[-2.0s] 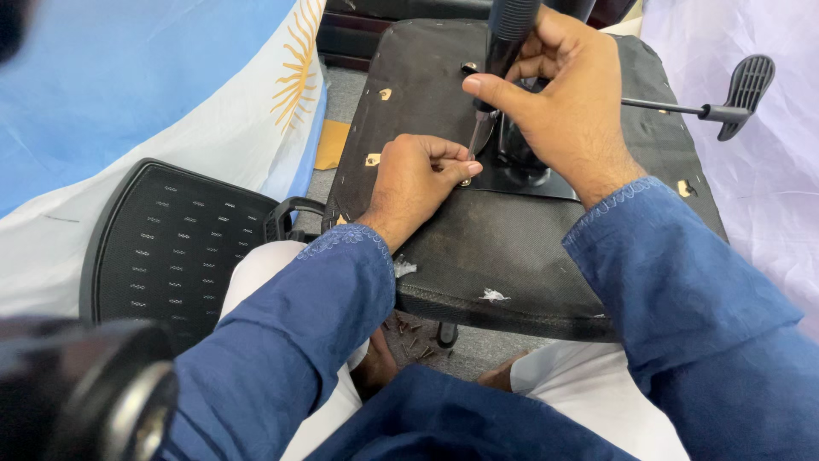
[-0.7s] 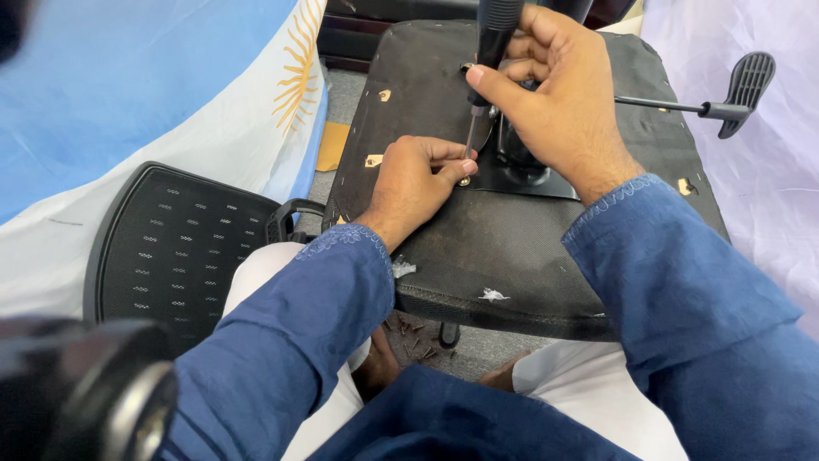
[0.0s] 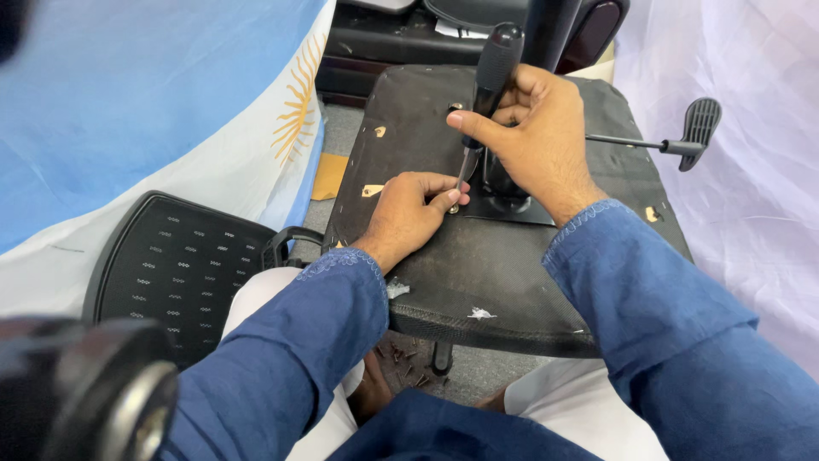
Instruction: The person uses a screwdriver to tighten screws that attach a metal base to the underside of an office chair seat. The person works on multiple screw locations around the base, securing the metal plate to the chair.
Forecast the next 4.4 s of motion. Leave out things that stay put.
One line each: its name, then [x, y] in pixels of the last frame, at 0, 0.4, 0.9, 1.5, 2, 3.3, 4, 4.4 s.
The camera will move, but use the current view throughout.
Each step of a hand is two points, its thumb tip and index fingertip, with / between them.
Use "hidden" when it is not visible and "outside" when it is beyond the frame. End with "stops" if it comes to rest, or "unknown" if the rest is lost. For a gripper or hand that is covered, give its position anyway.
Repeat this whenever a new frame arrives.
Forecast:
right hand: [457, 119]/[475, 91] [460, 124]/[475, 102] [465, 122]/[478, 96] [460, 127]/[472, 96] [463, 125]/[480, 100] [471, 110]/[479, 51] [461, 122]/[478, 83] [470, 118]/[480, 78]

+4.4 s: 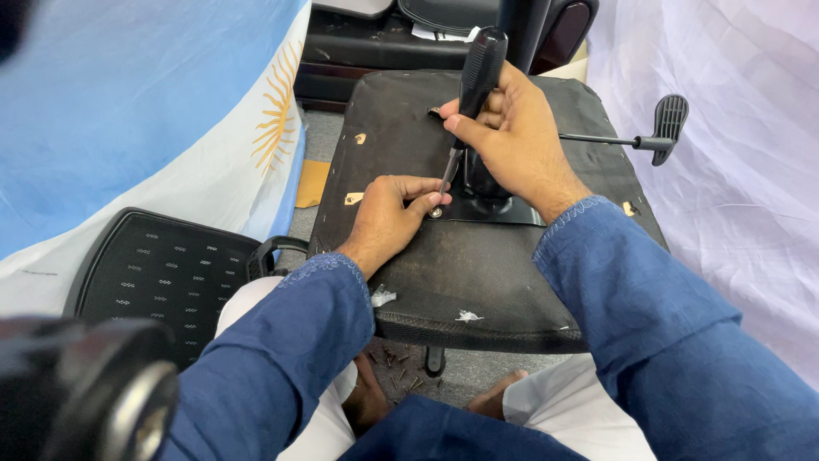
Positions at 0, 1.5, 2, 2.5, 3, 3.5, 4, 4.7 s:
black-handled screwdriver: [470, 104] [463, 102] [464, 103] [453, 100] stops
right hand: [450, 119]/[458, 79] [442, 125]/[451, 96] [438, 129]/[451, 99] [441, 130]/[445, 100] [442, 126]/[447, 81] [435, 128]/[447, 96] [447, 118]/[451, 66] [431, 127]/[441, 90]

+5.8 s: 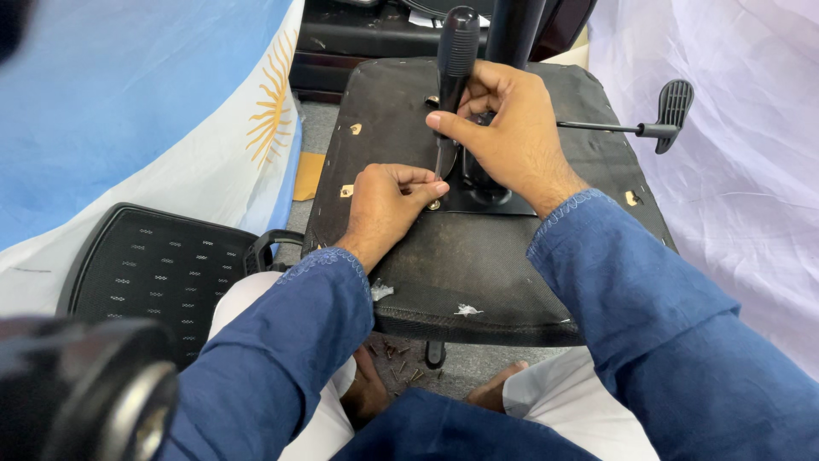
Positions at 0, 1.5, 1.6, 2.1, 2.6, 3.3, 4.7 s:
left hand: [441, 189]/[434, 185] [441, 186]/[436, 178] [444, 184]/[446, 169] [445, 185]/[444, 171] [447, 192]/[436, 189] [441, 187]/[438, 181] [443, 188]/[437, 176]
right hand: [436, 122]/[444, 96] [437, 123]/[448, 82] [435, 115]/[443, 69] [442, 117]/[450, 76] [422, 128]/[445, 100] [439, 111]/[453, 70] [444, 103]/[456, 58]

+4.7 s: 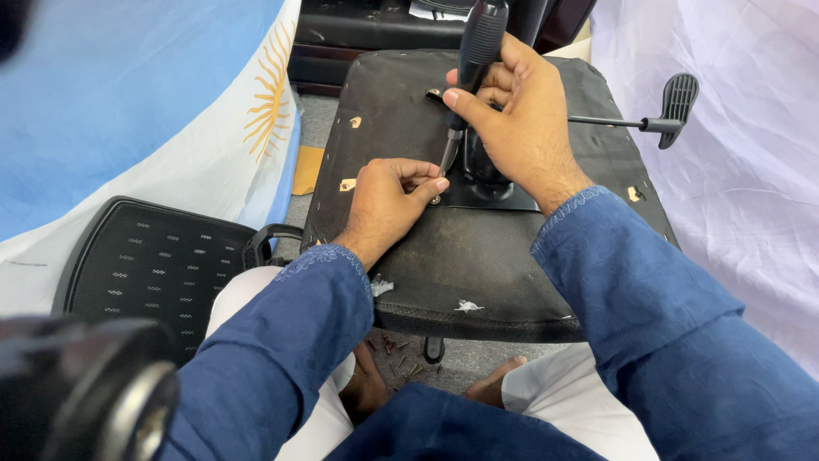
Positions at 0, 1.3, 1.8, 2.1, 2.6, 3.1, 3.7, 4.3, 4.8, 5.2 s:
black-handled screwdriver: [470, 79] [467, 76] [482, 66] [483, 79] [474, 128] [471, 170] [466, 208] [447, 222] stops
small silver screw: [435, 199] [434, 196] [433, 193] [433, 192] [433, 190] hidden hidden [422, 188] stops
left hand: [445, 182]/[439, 170] [440, 170]/[445, 160] [432, 205]/[426, 183] [433, 194]/[433, 192] [429, 193]/[427, 191] [438, 199]/[422, 192] [429, 197]/[433, 185] [417, 189]/[427, 181] [419, 191]/[427, 184] [418, 192]/[423, 187]
right hand: [448, 95]/[460, 48] [456, 95]/[467, 18] [461, 74]/[477, 5] [458, 100]/[485, 32] [461, 147]/[486, 101] [467, 183]/[470, 156] [477, 207]/[459, 198] [429, 190]/[439, 180] [435, 193]/[439, 185] [426, 187]/[442, 189]

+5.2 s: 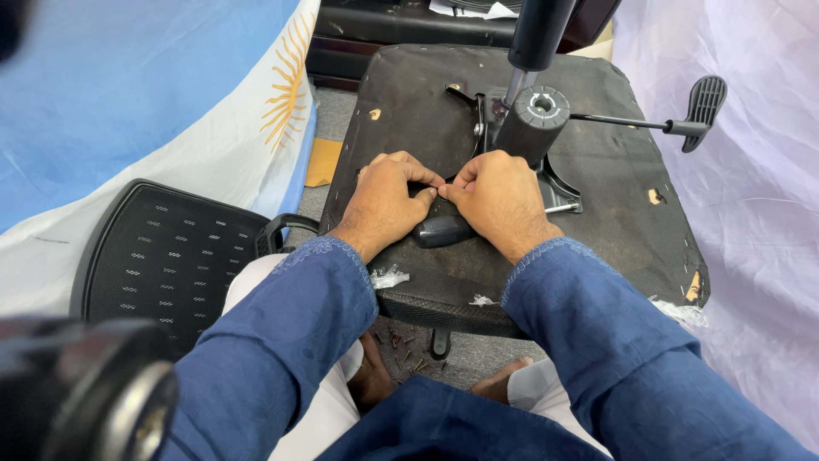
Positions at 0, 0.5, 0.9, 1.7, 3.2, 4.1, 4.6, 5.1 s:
right hand: [443, 189]/[459, 191] [445, 193]/[456, 182] [445, 191]/[452, 187] [456, 185]/[462, 180] [455, 186]/[455, 184] [460, 186]/[465, 183] stops

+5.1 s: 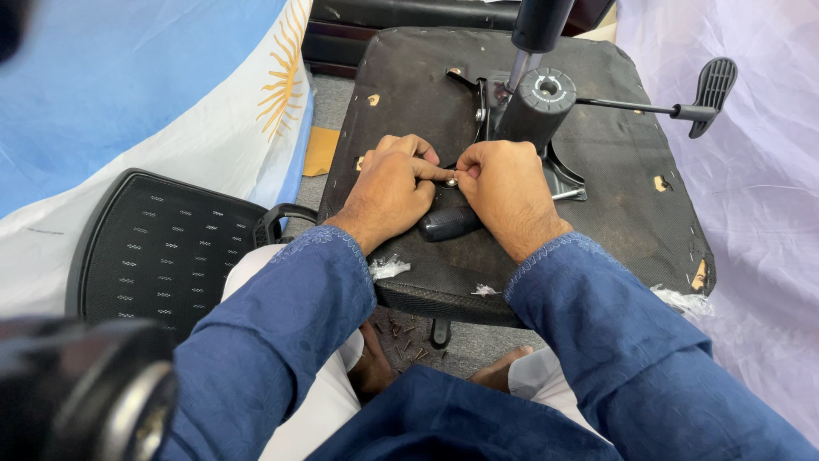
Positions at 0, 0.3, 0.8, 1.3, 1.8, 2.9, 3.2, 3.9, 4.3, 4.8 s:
black-handled screwdriver: [471, 219] [471, 219] [471, 219] [471, 219] [483, 248] [579, 179] [575, 174] stops
left hand: [429, 184]/[451, 179] [425, 184]/[448, 171] [426, 185]/[444, 178] [431, 182]/[441, 177] [424, 184]/[437, 180] [438, 200]/[444, 178] stops
right hand: [460, 169]/[461, 169] [458, 172]/[464, 166] [441, 191]/[459, 177] [441, 184]/[461, 170] [458, 295]/[461, 246] [575, 155]/[553, 171] [551, 165]/[550, 168] stops

